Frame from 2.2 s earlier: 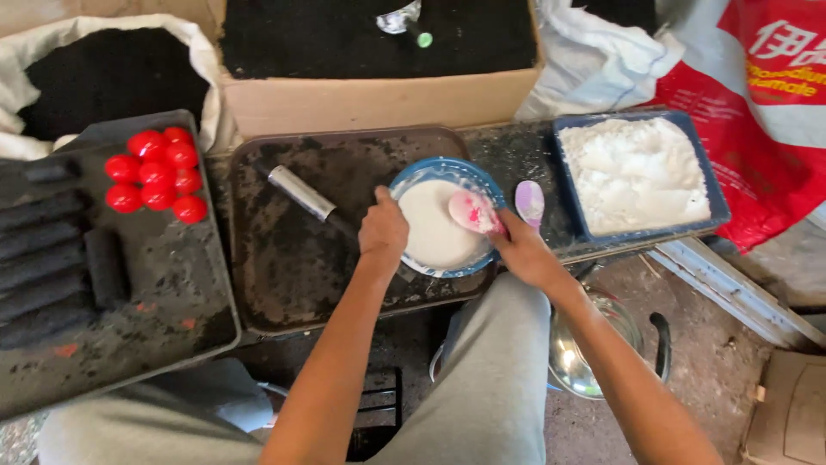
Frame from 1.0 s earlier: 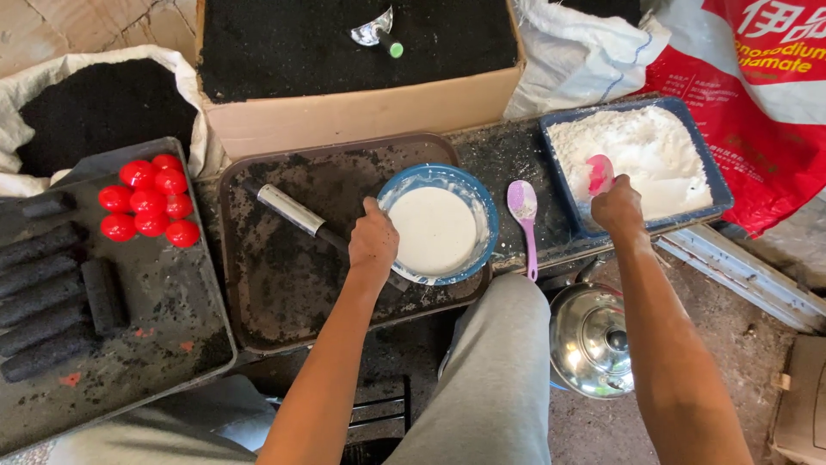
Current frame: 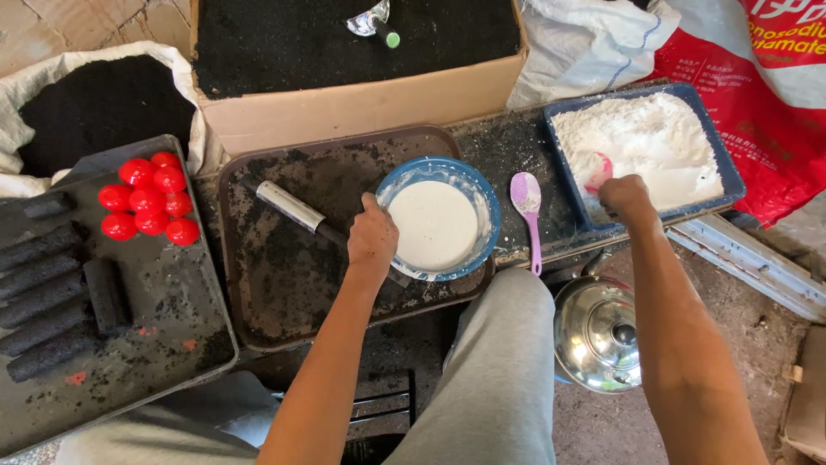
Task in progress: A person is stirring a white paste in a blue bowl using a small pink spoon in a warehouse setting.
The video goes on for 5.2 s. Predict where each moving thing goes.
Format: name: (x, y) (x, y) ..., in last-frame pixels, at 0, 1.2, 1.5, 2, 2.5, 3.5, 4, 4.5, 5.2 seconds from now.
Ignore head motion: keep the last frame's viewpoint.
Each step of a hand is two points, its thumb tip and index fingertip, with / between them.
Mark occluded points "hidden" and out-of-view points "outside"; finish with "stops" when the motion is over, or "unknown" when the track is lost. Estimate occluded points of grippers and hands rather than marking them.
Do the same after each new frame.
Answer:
small pink spoon: (604, 180) (507, 190) (478, 204) (460, 211) (461, 205) (464, 204) (471, 200) (473, 199) (529, 184)
right hand: (613, 190)/(612, 198) (514, 205)/(516, 215) (484, 205)/(490, 210) (468, 216)/(475, 213) (469, 210)/(476, 210) (481, 215)/(479, 209) (488, 210)/(489, 204) (491, 208)/(492, 207) (528, 197)/(527, 206)

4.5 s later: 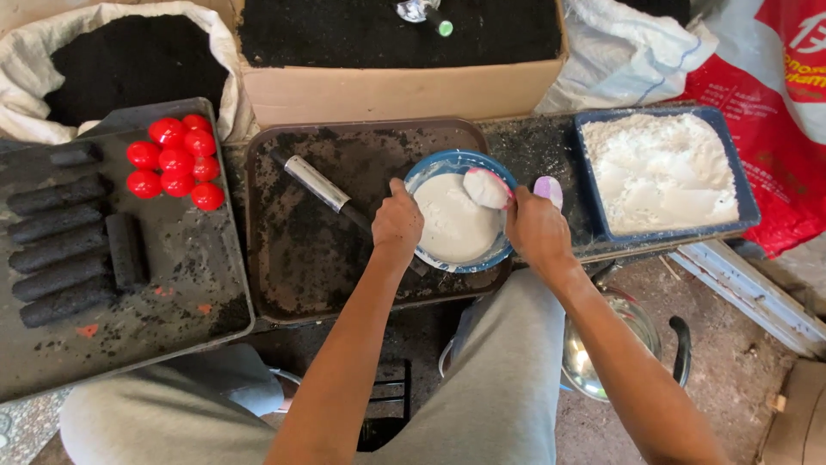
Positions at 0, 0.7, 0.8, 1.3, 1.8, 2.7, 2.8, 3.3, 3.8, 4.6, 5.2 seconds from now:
small pink spoon: (499, 195) (558, 187) (584, 186) (655, 190) (656, 198) (466, 210) (463, 211) (465, 206) (460, 240) (464, 229) (493, 186)
right hand: (517, 206)/(517, 205) (556, 199)/(552, 208) (578, 202)/(575, 205) (659, 202)/(659, 207) (662, 211)/(664, 212) (490, 228)/(475, 205) (483, 234)/(469, 211) (486, 231)/(474, 214) (477, 254)/(471, 245) (487, 247)/(477, 228) (507, 203)/(501, 189)

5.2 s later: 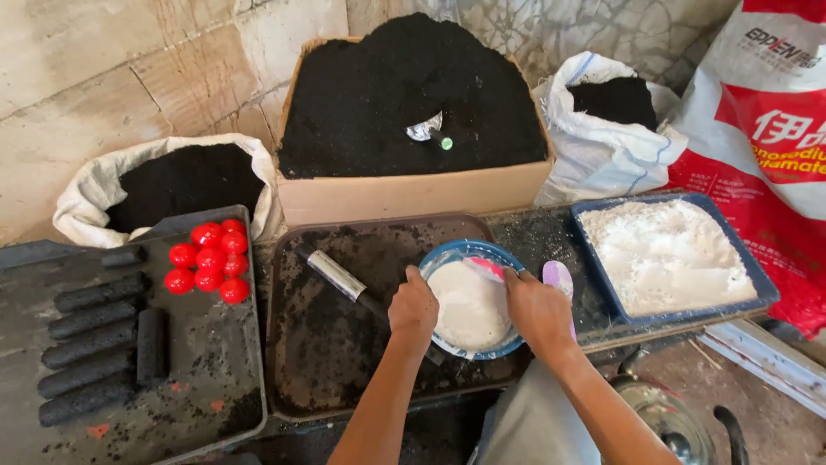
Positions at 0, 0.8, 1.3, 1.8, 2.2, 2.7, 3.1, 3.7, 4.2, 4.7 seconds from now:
small pink spoon: (499, 273) (481, 317) (494, 334) (480, 314) (478, 285) (482, 273) (483, 309) (501, 280) (503, 323) (479, 334)
right hand: (515, 287)/(508, 275) (501, 329)/(492, 320) (517, 343)/(504, 333) (503, 331)/(486, 312) (497, 302)/(485, 286) (499, 285)/(490, 277) (500, 319)/(492, 310) (527, 293)/(507, 278) (528, 335)/(519, 329) (514, 341)/(483, 323)

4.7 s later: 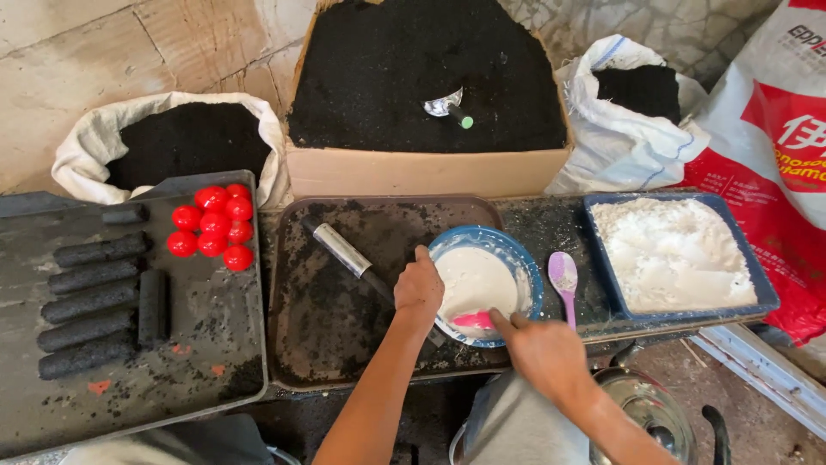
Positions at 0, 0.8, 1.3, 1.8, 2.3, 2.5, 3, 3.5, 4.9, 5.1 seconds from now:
small pink spoon: (487, 320) (482, 282) (500, 317) (485, 321) (476, 288) (491, 286) (485, 255) (481, 288) (521, 295) (515, 302)
right hand: (521, 329)/(491, 309) (502, 300)/(492, 281) (520, 322)/(505, 309) (499, 334)/(498, 314) (487, 300)/(482, 291) (501, 297)/(500, 294) (490, 258)/(490, 257) (495, 290)/(481, 281) (538, 289)/(540, 301) (523, 302)/(528, 308)

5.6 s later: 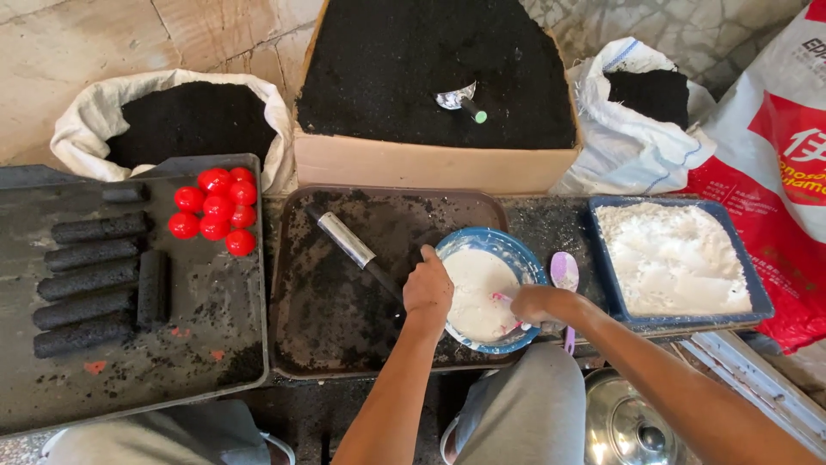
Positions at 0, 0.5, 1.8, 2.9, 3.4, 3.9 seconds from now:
small pink spoon: (508, 302) (505, 307) (498, 312) (482, 289) (524, 281) (522, 272)
right hand: (521, 317)/(524, 322) (514, 316)/(520, 327) (487, 321)/(487, 328) (489, 295)/(486, 296) (548, 283)/(541, 284) (539, 278)/(536, 279)

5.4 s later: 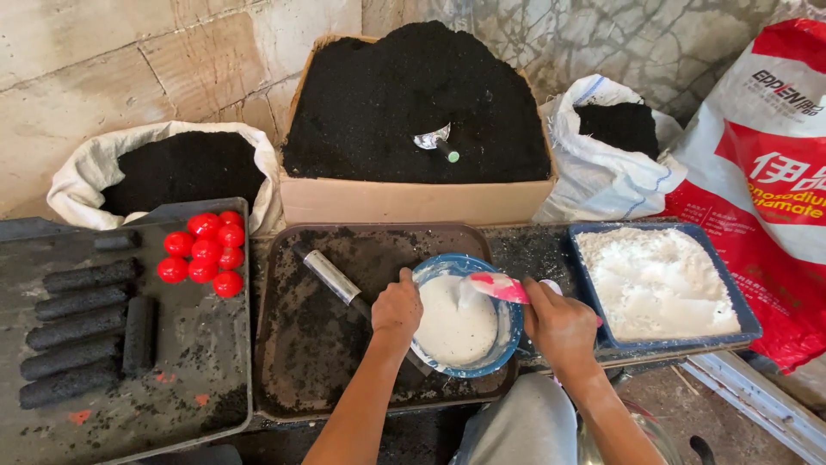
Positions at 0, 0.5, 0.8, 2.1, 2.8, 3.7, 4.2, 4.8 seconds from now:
small pink spoon: (511, 291) (497, 294) (494, 294) (502, 290) (519, 274) (461, 304) (464, 325) (480, 330)
right hand: (531, 295)/(524, 288) (514, 304)/(511, 293) (507, 304)/(506, 294) (516, 297)/(514, 287) (534, 277)/(530, 268) (479, 317)/(476, 314) (486, 336)/(482, 336) (502, 333)/(495, 326)

